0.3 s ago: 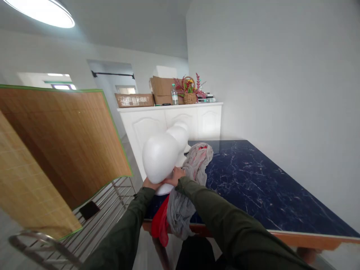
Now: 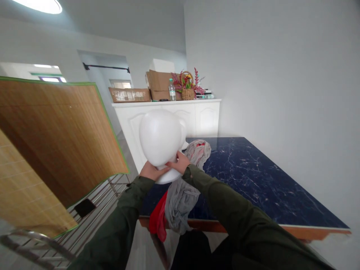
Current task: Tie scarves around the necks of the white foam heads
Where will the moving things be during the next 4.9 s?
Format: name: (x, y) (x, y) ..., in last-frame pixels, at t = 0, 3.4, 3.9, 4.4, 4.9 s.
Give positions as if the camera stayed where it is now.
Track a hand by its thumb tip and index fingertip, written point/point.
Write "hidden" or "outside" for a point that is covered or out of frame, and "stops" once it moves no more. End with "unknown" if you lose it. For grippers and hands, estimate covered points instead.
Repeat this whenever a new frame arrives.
white foam head: (161, 145) (241, 151) stops
gray scarf: (186, 189) (191, 181) (192, 182) (193, 183) (238, 200)
right hand: (166, 164)/(172, 153) (189, 161)/(189, 161) unknown

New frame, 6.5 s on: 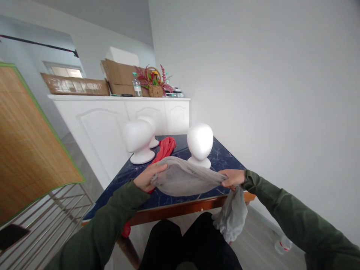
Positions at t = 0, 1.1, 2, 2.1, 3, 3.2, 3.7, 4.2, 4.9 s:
gray scarf: (197, 179) (202, 177) (185, 196) (186, 198) (191, 194) (188, 195) (195, 193) (192, 195) (185, 189)
left hand: (169, 168)/(175, 165) (172, 174)/(180, 170) (179, 179)/(188, 162) (189, 184)/(198, 169) unknown
right hand: (222, 185)/(217, 183) (225, 163)/(224, 173) (205, 198)/(194, 186) (197, 196)/(185, 182) (196, 190)/(190, 183) (189, 194)/(188, 188) (198, 182)/(192, 179) (207, 176)/(206, 176) (217, 161)/(214, 163)

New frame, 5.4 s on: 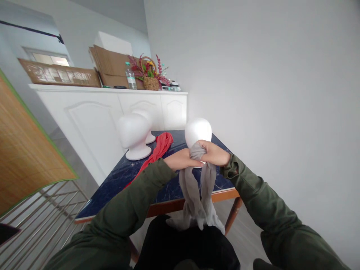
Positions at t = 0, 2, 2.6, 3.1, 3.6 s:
gray scarf: (197, 187) (220, 158) (216, 170) (204, 178) (199, 176)
left hand: (204, 165)/(204, 161) (161, 135)/(158, 138) (175, 156)/(179, 151) (180, 161)/(181, 160) (181, 164)/(187, 158)
right hand: (198, 160)/(195, 154) (218, 151)/(218, 151) (209, 161)/(209, 162) (199, 161)/(200, 162) (199, 162)/(198, 163)

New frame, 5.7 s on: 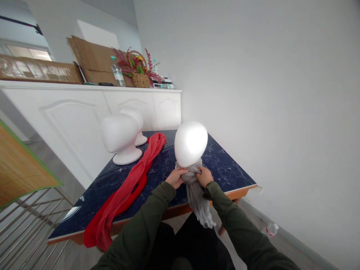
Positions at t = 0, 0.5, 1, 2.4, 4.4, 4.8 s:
gray scarf: (194, 186) (194, 186) (190, 187) (198, 205) (220, 184) (215, 189)
left hand: (188, 172)/(188, 167) (184, 175)/(187, 173) (190, 174)/(192, 174) (192, 174)/(191, 170) (194, 176)/(184, 168) (207, 175)/(217, 185)
right hand: (198, 174)/(196, 174) (201, 167)/(202, 166) (188, 192)/(188, 178) outside/(234, 266) (221, 174)/(220, 170) (216, 176)/(215, 172)

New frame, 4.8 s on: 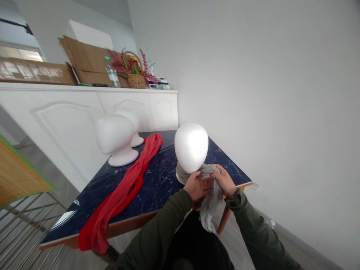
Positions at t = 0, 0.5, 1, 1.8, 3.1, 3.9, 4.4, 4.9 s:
white foam head: (191, 151) (191, 151) (191, 151) (191, 130) (200, 122) (200, 125) stops
gray scarf: (211, 187) (223, 183) (211, 194) (204, 175) (211, 154) (222, 158) stops
left hand: (203, 174)/(213, 183) (198, 165)/(198, 166) unknown
right hand: (212, 175)/(210, 171) (228, 186)/(226, 184) (223, 203)/(221, 193) (195, 152)/(196, 142) unknown

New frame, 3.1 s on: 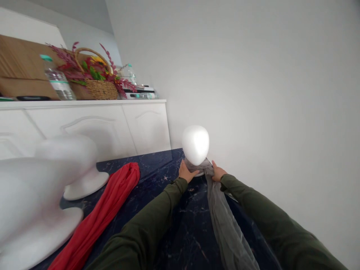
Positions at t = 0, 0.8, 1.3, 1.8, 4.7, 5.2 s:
white foam head: (28, 210) (28, 210) (16, 212) (0, 219) outside outside
gray scarf: (218, 202) (242, 225) stops
left hand: (198, 172)/(184, 159) outside (11, 256)/(1, 241) unknown

